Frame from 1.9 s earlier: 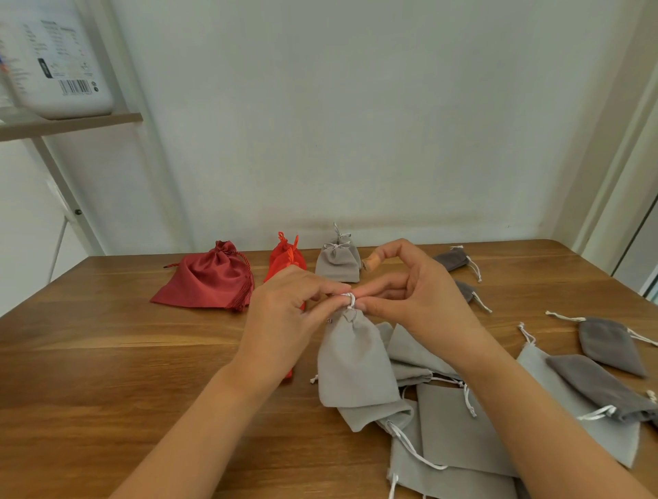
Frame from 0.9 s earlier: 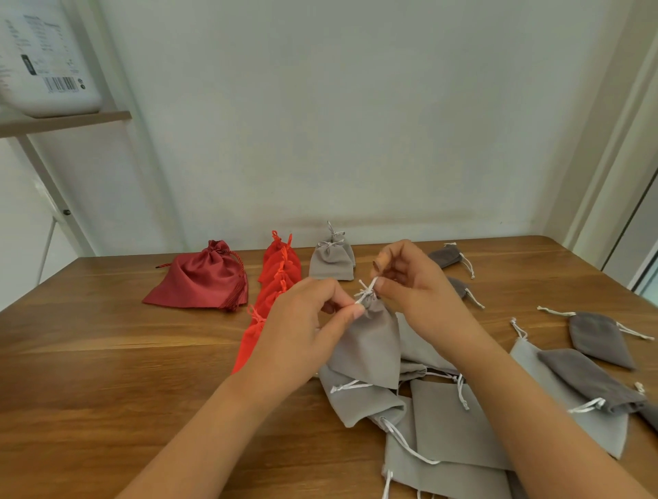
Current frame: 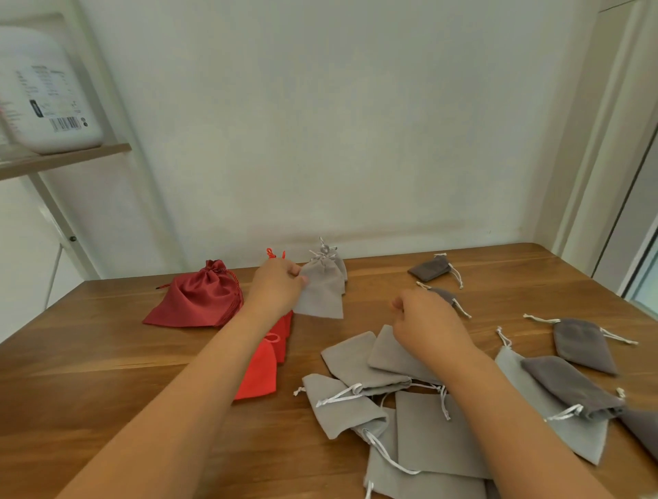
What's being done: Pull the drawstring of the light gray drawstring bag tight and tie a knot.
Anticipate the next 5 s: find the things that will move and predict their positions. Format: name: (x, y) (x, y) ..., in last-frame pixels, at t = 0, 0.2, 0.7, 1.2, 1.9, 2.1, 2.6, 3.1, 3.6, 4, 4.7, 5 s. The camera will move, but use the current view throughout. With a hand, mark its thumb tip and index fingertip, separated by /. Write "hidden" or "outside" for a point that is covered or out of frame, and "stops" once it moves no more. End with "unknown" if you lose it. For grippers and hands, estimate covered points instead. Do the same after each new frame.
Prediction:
light gray drawstring bag: (320, 291) (325, 287) (329, 291) (302, 292) stops
light gray drawstring bag: (355, 362) (355, 362) (356, 362) (355, 302) (300, 290) (304, 293) (328, 294) (335, 304) (317, 308) (317, 350) (327, 374) (325, 362)
left hand: (300, 279)/(301, 291) (298, 281)/(296, 282) (303, 285)/(303, 290) (345, 302)/(360, 319) (283, 284)/(300, 301) (287, 287)/(303, 299) (315, 306)/(315, 329) (273, 287)/(264, 287) (253, 279)/(256, 287) (293, 302)/(306, 294) (335, 335)/(334, 353) (318, 324)/(334, 330)
right hand: (405, 312)/(394, 306) (406, 319)/(398, 316) (357, 339)/(351, 321) (365, 273)/(369, 272) (320, 322)/(317, 327) (319, 315)/(316, 328) (370, 262)/(365, 297) (407, 255)/(414, 276) (359, 282)/(353, 282) (352, 292)/(339, 284) (317, 315)/(305, 314) (319, 320)/(318, 305)

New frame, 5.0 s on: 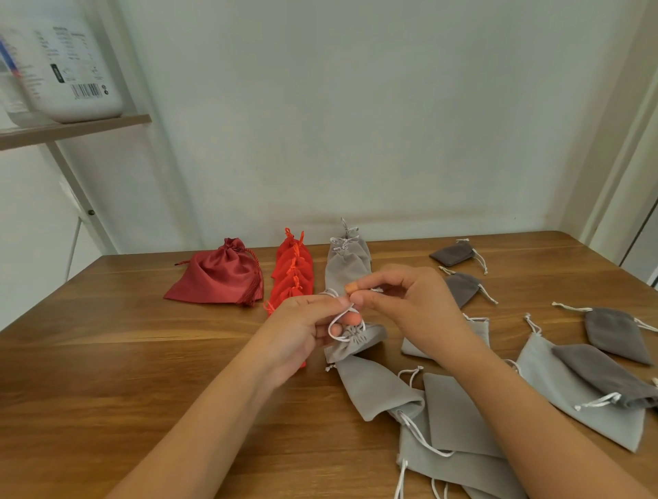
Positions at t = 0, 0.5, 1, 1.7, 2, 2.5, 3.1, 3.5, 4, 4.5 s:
light gray drawstring bag: (355, 342) (342, 343) (355, 345) (363, 329) (399, 315) (376, 337) (384, 344) (372, 316) (351, 281) (357, 282)
left hand: (349, 303)/(363, 310) (346, 300)/(350, 308) (348, 306)/(342, 301) (357, 306)/(352, 301) (393, 330)/(386, 328) (353, 286)/(358, 302) (362, 291)/(356, 327) (343, 288)/(352, 310) (323, 286)/(335, 275) (344, 305)/(345, 285)
right hand: (351, 300)/(349, 285) (344, 317)/(345, 313) (347, 305)/(346, 320) (381, 269)/(371, 278) (414, 259)/(410, 265) (386, 263)/(366, 265) (352, 295)/(339, 286) (366, 281)/(359, 276) (350, 288)/(369, 321) (362, 280)/(354, 272)

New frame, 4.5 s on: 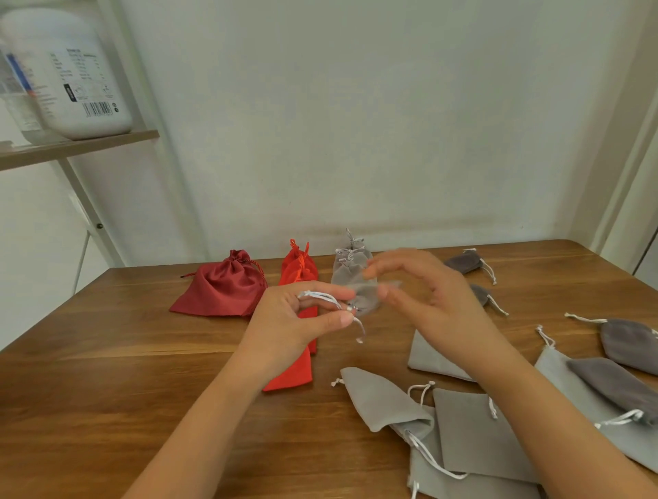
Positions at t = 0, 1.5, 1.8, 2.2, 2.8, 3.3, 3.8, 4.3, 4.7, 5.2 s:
light gray drawstring bag: (364, 294) (383, 351) (385, 377) (381, 386) (385, 362) (379, 346) (384, 346) (363, 340) (359, 367) (368, 378)
left hand: (351, 318)/(352, 298) (362, 323)/(363, 317) (370, 329)/(369, 318) (366, 330)/(368, 323) (366, 324)/(364, 325) (365, 313)/(363, 316) (377, 321)/(370, 323) (357, 297)/(357, 303) (348, 313)/(344, 335) (361, 330)/(362, 332)
right hand: (369, 293)/(361, 285) (365, 318)/(367, 306) (372, 332)/(390, 317) (371, 335)/(401, 321) (376, 314)/(360, 311) (382, 293)/(382, 296) (387, 292)/(381, 294) (379, 296)/(377, 294) (353, 315)/(347, 311) (347, 308)/(344, 310)

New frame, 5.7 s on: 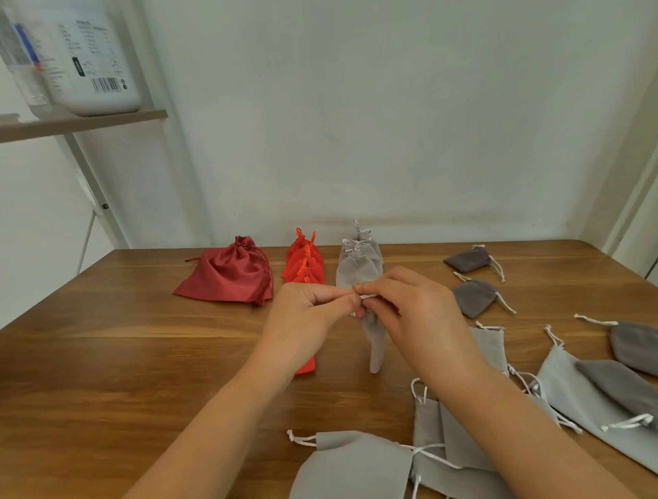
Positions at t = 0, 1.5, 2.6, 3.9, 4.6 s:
light gray drawstring bag: (374, 337) (402, 301) (379, 367) (436, 320) (388, 280)
left hand: (355, 300)/(363, 312) (371, 309)/(367, 302) (363, 302)/(360, 296) (384, 313)/(382, 298) (345, 270)/(345, 273)
right hand: (364, 298)/(355, 292) (362, 315)/(364, 311) (370, 309)/(387, 297) (405, 289)/(428, 285) (433, 296)/(432, 280)

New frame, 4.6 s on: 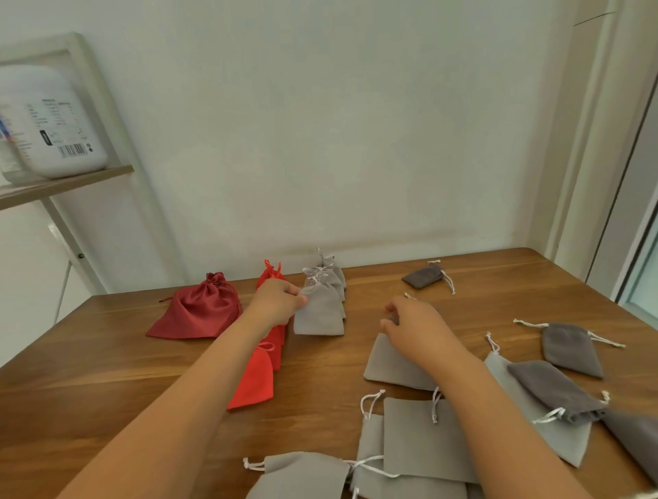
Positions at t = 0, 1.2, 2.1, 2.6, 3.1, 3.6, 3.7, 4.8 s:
light gray drawstring bag: (319, 310) (296, 314) stops
light gray drawstring bag: (400, 363) (366, 312) (367, 340) (340, 342) (350, 334) (349, 328) (349, 334) (331, 371)
left hand: (304, 299)/(303, 302) (351, 304)/(355, 314) (346, 334)/(364, 300) (313, 298)/(330, 297) (293, 291)/(319, 288) (271, 294)/(272, 302) (271, 293)/(274, 303) (327, 312)/(342, 326)
right hand: (382, 317)/(384, 301) (362, 289)/(359, 272) (398, 306)/(418, 343) (392, 327)/(368, 318) (405, 296)/(402, 301) (443, 286)/(445, 315) (443, 286)/(444, 314) (341, 327)/(335, 323)

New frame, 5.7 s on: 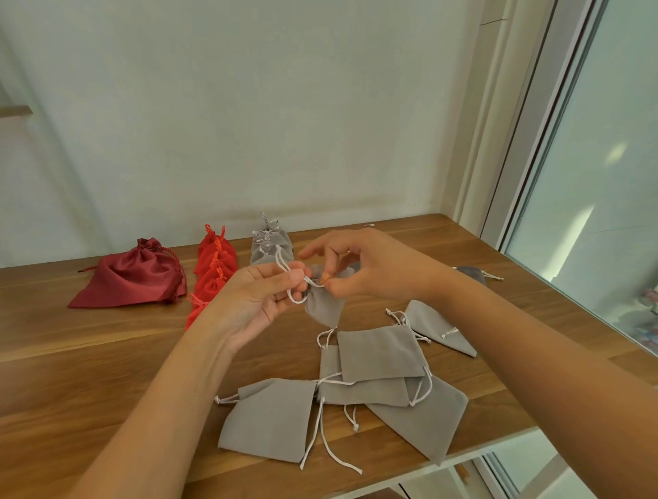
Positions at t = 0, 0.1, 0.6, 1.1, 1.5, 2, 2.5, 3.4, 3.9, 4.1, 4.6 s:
light gray drawstring bag: (327, 298) (321, 297) (348, 305) (314, 324) (320, 298) (315, 271) (323, 305) (300, 316) (315, 306) (302, 302) (297, 295)
left hand: (307, 282)/(308, 274) (308, 290)/(311, 278) (318, 296)/(313, 288) (310, 269)/(307, 263) (297, 260)/(300, 256) (280, 245)/(282, 255) (289, 254)/(289, 268) (281, 264)/(300, 277) (288, 261)/(283, 295) (283, 260)/(287, 291) (273, 269)/(283, 274)
right hand: (326, 289)/(331, 287) (328, 296)/(333, 295) (318, 296)/(328, 272) (314, 275)/(302, 252) (317, 249)/(319, 271) (328, 201)/(325, 224) (341, 233)/(346, 247) (283, 247)/(276, 267) (285, 269)/(273, 258) (290, 272)/(276, 262) (301, 261)/(300, 265)

